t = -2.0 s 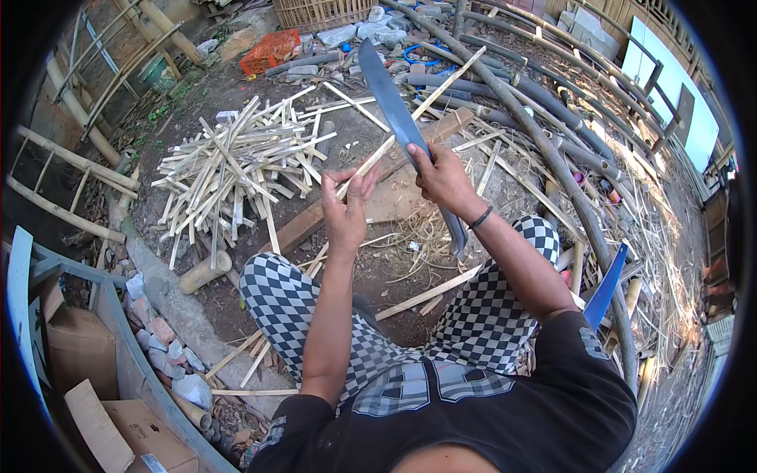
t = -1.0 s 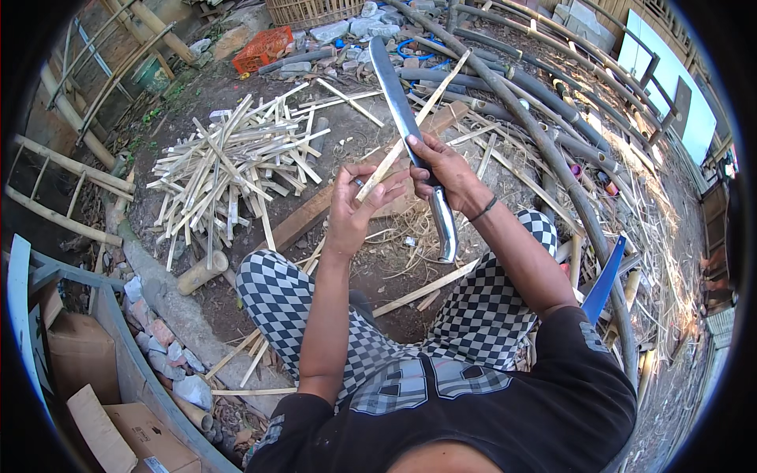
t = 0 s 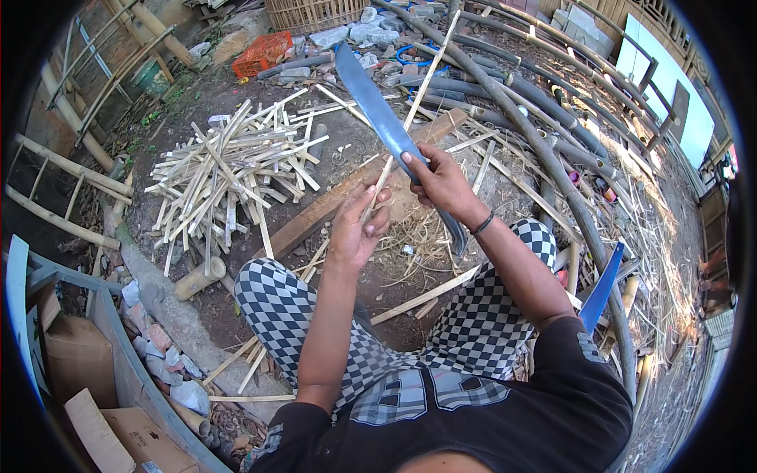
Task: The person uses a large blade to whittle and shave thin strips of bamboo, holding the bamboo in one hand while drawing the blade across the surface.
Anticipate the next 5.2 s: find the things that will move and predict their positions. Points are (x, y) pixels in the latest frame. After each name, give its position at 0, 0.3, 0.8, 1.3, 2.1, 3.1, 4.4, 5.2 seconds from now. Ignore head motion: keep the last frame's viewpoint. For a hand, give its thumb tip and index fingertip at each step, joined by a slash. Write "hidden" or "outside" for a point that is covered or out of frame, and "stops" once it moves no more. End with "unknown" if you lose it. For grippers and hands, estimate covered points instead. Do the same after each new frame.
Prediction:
large steel machete: (393, 134) (401, 125) (421, 103) (371, 139) (365, 135) (350, 169) (328, 197) (376, 156)
thin bamboo strip: (410, 117) (416, 120) (412, 114) (379, 112) (386, 105) (374, 117) (347, 128) (350, 103)
left hand: (371, 186)/(387, 173) (369, 186)/(383, 173) (370, 183)/(381, 175) (348, 181)/(362, 173) (356, 178)/(366, 174) (317, 173)/(354, 177) (283, 198)/(340, 172) (333, 175)/(337, 161)
right hand: (404, 153)/(402, 157) (411, 145)/(407, 151) (426, 119)/(431, 135) (385, 155)/(400, 161) (379, 151)/(391, 163) (366, 195)/(382, 186) (351, 223)/(361, 208) (384, 174)/(391, 189)

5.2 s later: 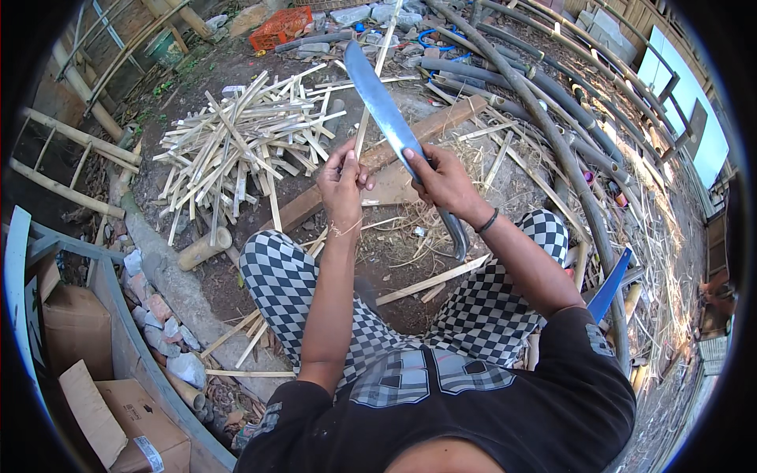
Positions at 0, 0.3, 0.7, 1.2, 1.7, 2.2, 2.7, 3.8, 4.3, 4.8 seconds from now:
large steel machete: (399, 132) (427, 107) (448, 89) (413, 102) (397, 118) (373, 140) (366, 147) (403, 127) (382, 131) (367, 144)
thin bamboo strip: (376, 78) (410, 84) (432, 91) (424, 87) (419, 86) (405, 89) (398, 90) (425, 101) (399, 98) (389, 99)
left hand: (352, 148)/(358, 135) (370, 153)/(375, 140) (384, 162)/(390, 149) (385, 161)/(386, 145) (381, 156)/(383, 142) (333, 148)/(377, 147) (318, 157)/(375, 149) (385, 156)/(394, 156) (330, 150)/(377, 153) (317, 154)/(366, 158)
right hand: (405, 151)/(411, 168) (432, 122)/(434, 140) (451, 102)/(456, 117) (419, 119)/(432, 133) (409, 134)/(419, 145) (391, 156)/(403, 162) (385, 167)/(395, 172) (407, 139)/(407, 130) (399, 148)/(410, 144) (386, 164)/(395, 161)

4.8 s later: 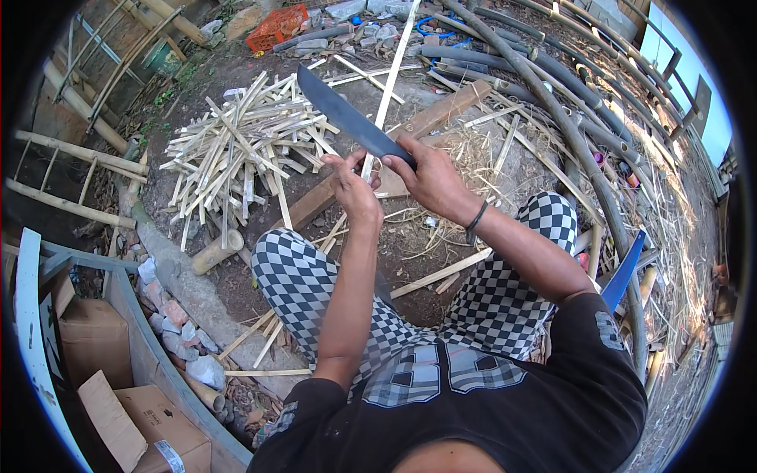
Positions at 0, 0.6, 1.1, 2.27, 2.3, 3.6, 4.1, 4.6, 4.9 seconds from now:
large steel machete: (369, 137) (358, 154) (353, 165) (438, 121) (445, 116) (503, 98) (501, 94) (507, 93) (509, 97)
thin bamboo strip: (388, 90) (373, 91) (384, 82) (384, 86) (385, 83) (492, 91) (492, 87) (498, 91) (497, 97)
left hand: (319, 152)/(370, 151) (319, 157)/(353, 147) (313, 165)/(341, 153) (355, 141)/(376, 147) (361, 139)/(378, 147) (431, 206)/(425, 218) (432, 197)/(419, 209) (421, 251)/(410, 235) (448, 214)/(443, 215)
right hand: (390, 157)/(399, 152) (382, 174)/(390, 168) (379, 188)/(385, 181) (426, 143)/(432, 156) (433, 133)/(441, 148) (479, 104)/(484, 108) (476, 105)/(480, 106) (483, 107)/(488, 104) (484, 105)/(492, 108)

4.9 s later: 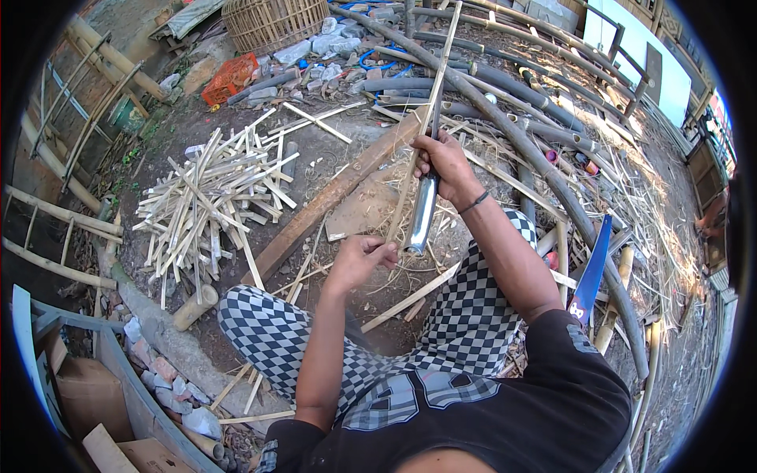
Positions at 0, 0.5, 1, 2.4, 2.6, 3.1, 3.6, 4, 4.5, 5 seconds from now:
large steel machete: (435, 123) (427, 126) (420, 133) (346, 219) (343, 218) (370, 227) (358, 228) (384, 218) (419, 139) (378, 178)
thin bamboo strip: (425, 125) (414, 128) (406, 136) (296, 184) (287, 187) (292, 190) (281, 189) (277, 165) (285, 165) (341, 163)
left hand: (396, 247)/(393, 248) (395, 252)/(402, 245) (389, 244)/(395, 231) (308, 178)/(301, 179) (301, 186)/(294, 183) (306, 182)/(299, 182) (297, 185)/(289, 184) (276, 155)/(273, 156) (254, 129)/(261, 122) (324, 113)/(326, 115)
right hand: (413, 137)/(421, 138) (406, 143)/(412, 143) (399, 152)/(408, 150) (354, 239)/(357, 230) (347, 237)/(354, 237) (369, 247)/(374, 239) (364, 254)/(367, 247) (374, 233)/(381, 237) (399, 165)/(417, 156) (358, 209)/(373, 193)

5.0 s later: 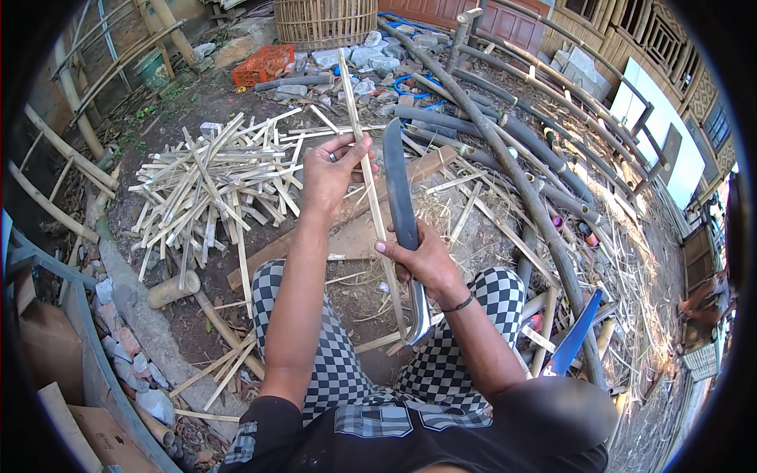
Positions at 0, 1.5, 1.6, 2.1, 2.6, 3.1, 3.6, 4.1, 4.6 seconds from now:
large steel machete: (403, 215) (472, 189) (477, 190) (472, 190) (521, 190) (438, 187) (370, 194) (367, 206) (387, 155)
thin bamboo strip: (371, 192) (433, 205) (436, 207) (399, 196) (364, 191) (381, 185) (375, 162) (382, 158) (386, 186)
left hand: (368, 136)/(367, 137) (411, 235)/(414, 248) (416, 236)/(417, 246) (395, 207)/(404, 216) (361, 203)/(372, 206) (379, 201)/(394, 195) (372, 200)/(384, 196) (375, 201)/(376, 200) (377, 218)/(378, 216)
right hand: (378, 242)/(393, 229) (448, 197)/(453, 193) (453, 197)/(458, 193) (447, 198)/(455, 193) (496, 183)/(502, 189) (436, 209)/(442, 213) (408, 208)/(414, 196) (403, 206)/(407, 202) (414, 169)/(418, 171)

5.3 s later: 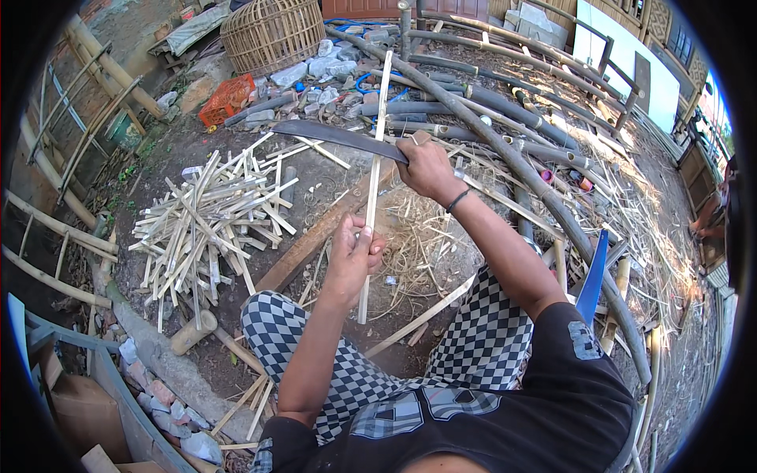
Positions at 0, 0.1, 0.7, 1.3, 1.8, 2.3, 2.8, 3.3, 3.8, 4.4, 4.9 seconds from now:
large steel machete: (374, 145) (398, 107) (399, 116) (430, 99) (358, 138) (402, 106) (410, 106) (415, 106) (441, 96) (420, 102) (427, 96)
thin bamboo strip: (374, 186) (375, 190) (379, 188) (383, 212) (345, 217) (348, 236) (352, 230) (354, 229) (353, 205) (360, 215) (365, 223)
left hand: (369, 223)/(370, 220) (369, 225)/(370, 222) (370, 228)/(372, 232) (361, 264)/(357, 271) (331, 289)/(328, 302) (332, 316)/(332, 324) (330, 316)/(340, 330) (323, 316)/(342, 327) (318, 320)/(340, 330) unknown
right hand: (398, 154)/(402, 150) (418, 125)/(424, 130) (415, 130)/(416, 133) (437, 109)/(437, 113) (382, 148)/(386, 151) (401, 110)/(404, 114) (426, 106)/(415, 130) (428, 108)/(425, 134) (450, 101)/(435, 132) (436, 106)/(430, 130) (437, 107)/(429, 127)

